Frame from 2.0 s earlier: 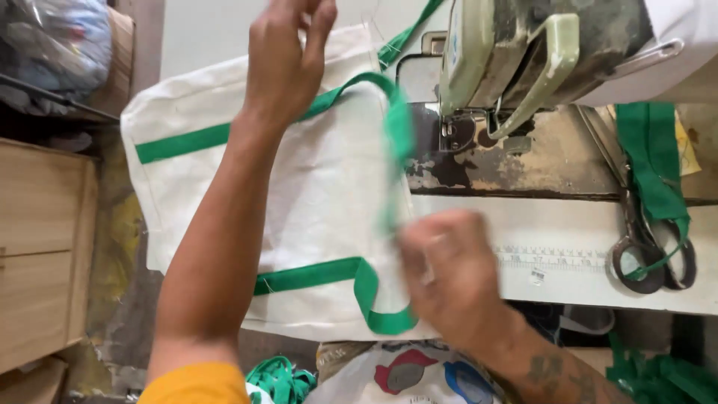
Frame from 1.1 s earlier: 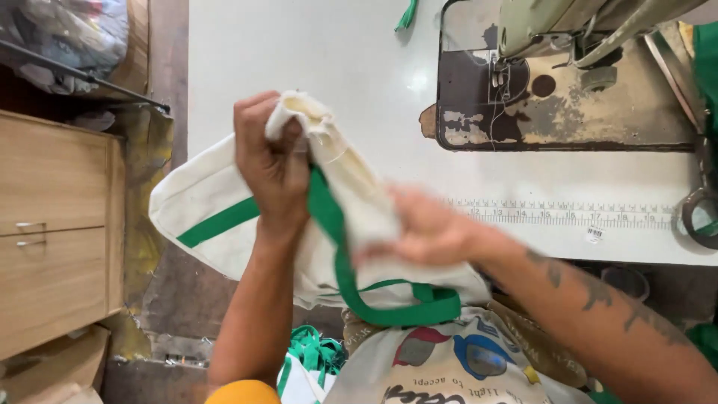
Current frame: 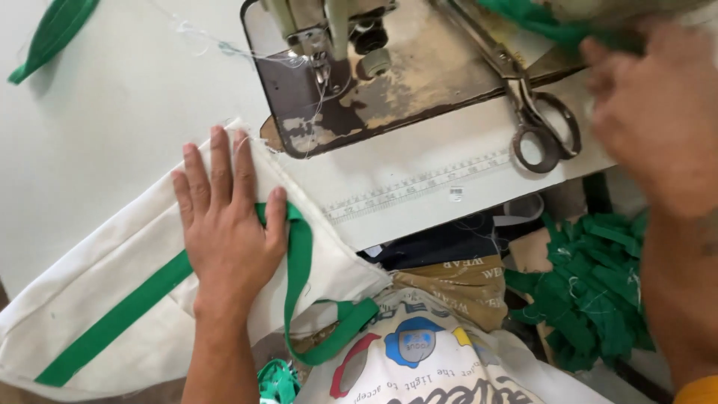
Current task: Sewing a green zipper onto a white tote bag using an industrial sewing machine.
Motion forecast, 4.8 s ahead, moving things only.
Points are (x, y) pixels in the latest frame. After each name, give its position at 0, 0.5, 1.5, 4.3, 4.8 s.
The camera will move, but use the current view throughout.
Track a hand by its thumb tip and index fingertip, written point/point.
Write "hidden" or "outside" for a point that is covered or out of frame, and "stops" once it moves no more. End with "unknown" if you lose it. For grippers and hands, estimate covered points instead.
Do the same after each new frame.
white tote bag with green handles: (196, 281) (198, 291) (246, 273) hidden hidden
large metal scissors: (518, 90) (516, 118) (408, 247) (477, 121) (477, 121)
green zipper: (550, 22) (504, 39) stops
yellow paper card: (527, 43) (527, 43) (527, 43) outside outside
left hand: (281, 192)/(241, 136) (282, 196)/(217, 151) (322, 206)/(264, 161) unknown
right hand: (594, 75)/(592, 47) (524, 166)/(530, 110) (433, 333)/(421, 249) outside outside

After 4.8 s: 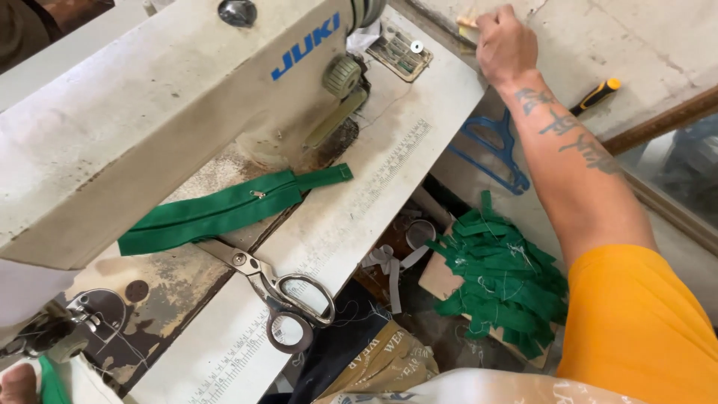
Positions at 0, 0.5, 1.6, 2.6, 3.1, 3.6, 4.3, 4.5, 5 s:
green zipper: (222, 210) (222, 210) (384, 258) hidden hidden (201, 227) stops
right hand: (487, 22)/(477, 15) (472, 60)/(476, 65) (390, 238)/(368, 217) outside (251, 280)/(230, 262) (196, 306)/(175, 270) (141, 394)/(122, 363) (174, 250)/(207, 238) outside

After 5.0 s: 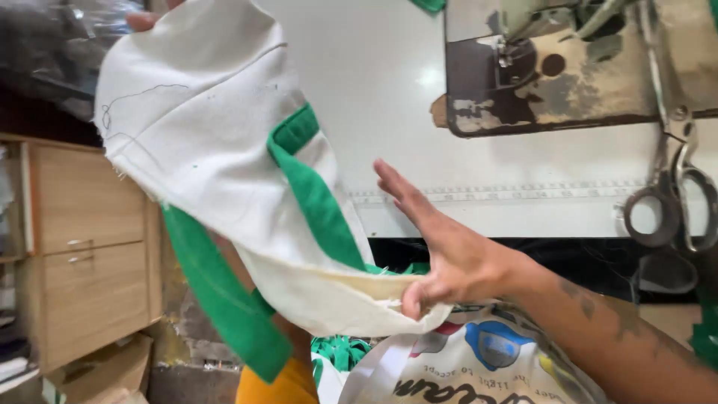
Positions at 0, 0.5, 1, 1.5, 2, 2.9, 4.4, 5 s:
white tote bag with green handles: (247, 174) (356, 179) (366, 183) (359, 190) (360, 179) (340, 177) (358, 195) (363, 197)
left hand: (278, 97)/(267, 75) (352, 74)/(345, 40) (289, 139)/(295, 62) (348, 146)/(337, 166) (398, 53)/outside (368, 85)/(367, 72) (405, 174)/(415, 102) (398, 96)/(468, 60)
right hand: (388, 304)/(382, 164) (649, 120)/(708, 55) (448, 195)/(440, 140) (459, 200)/(444, 141) (453, 219)/(518, 154) (388, 196)/(408, 98) (420, 248)/(420, 171) (438, 317)/(451, 287)

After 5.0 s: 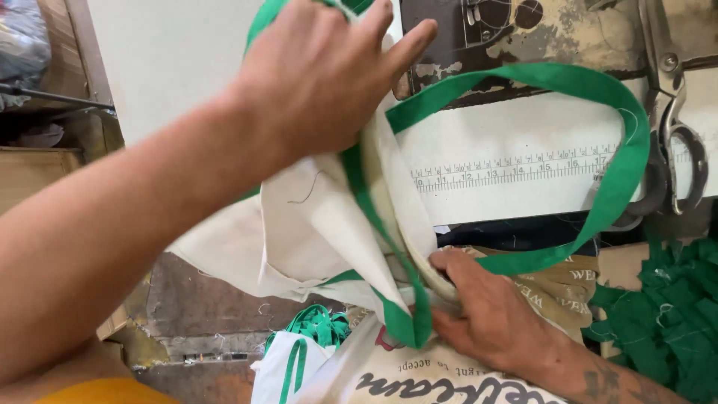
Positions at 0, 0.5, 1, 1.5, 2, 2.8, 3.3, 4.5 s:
white tote bag with green handles: (320, 191) (343, 183) (340, 192) (327, 180) (322, 192) (297, 190) (291, 192) (281, 197)
left hand: (346, 60)/(429, 6) (352, 119)/(413, 120) (332, 44)/(416, 6) (351, 73)/(337, 95) (351, 75)/(332, 92) (336, 118)/(337, 113) (332, 120)/(327, 118) (318, 115)/(335, 97)
right hand: (420, 308)/(430, 276) (471, 237)/(499, 199) (482, 221)/(520, 183) (458, 240)/(445, 202) (382, 164)/(362, 124) (393, 174)/(383, 170) (387, 220)/(366, 182) (397, 216)/(387, 196)

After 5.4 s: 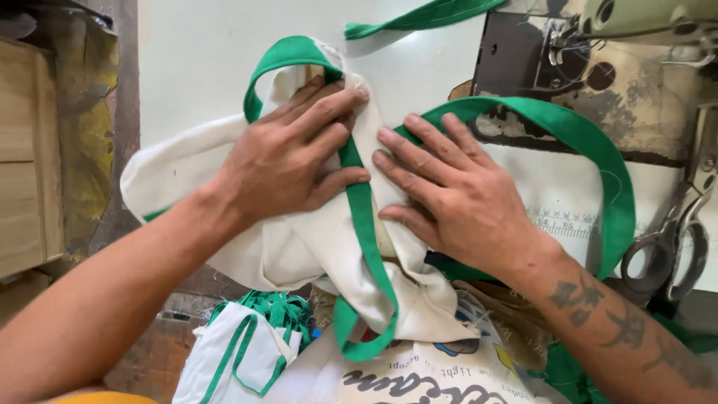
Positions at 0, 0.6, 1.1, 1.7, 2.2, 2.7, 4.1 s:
white tote bag with green handles: (303, 202) (339, 158) (334, 164) (325, 155) (379, 147) (397, 147) (446, 185)
left hand: (376, 164)/(347, 126) (361, 166)/(340, 183) (440, 147)/(453, 78) (437, 149)/(449, 65) (502, 120)/outside (528, 111)/outside (563, 265)/(512, 213)
right hand: (381, 211)/(373, 155) (428, 185)/(437, 119) (433, 186)/(441, 122) (451, 265)/(451, 281) (486, 183)/(519, 104) (521, 175)/(546, 96) outside

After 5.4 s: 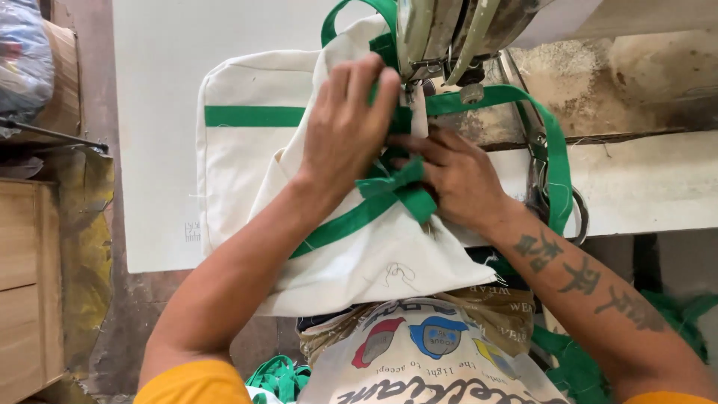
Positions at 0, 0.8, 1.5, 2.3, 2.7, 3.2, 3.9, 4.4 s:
white tote bag with green handles: (325, 185) (323, 174) (325, 164) (324, 175) (324, 174) (325, 181) (310, 173) (308, 176)
left hand: (374, 87)/(377, 81) (403, 139)/(396, 119) (409, 152)/(404, 103) (408, 152)/(403, 105) (409, 154)/(404, 105) (406, 158)/(403, 108) stops
right hand: (406, 167)/(395, 160) (411, 165)/(432, 159) (434, 141)/(444, 143) (427, 155)/(438, 158) (427, 158)/(436, 160) (422, 158)/(436, 162) (419, 167)/(431, 168) (419, 167)/(431, 170)

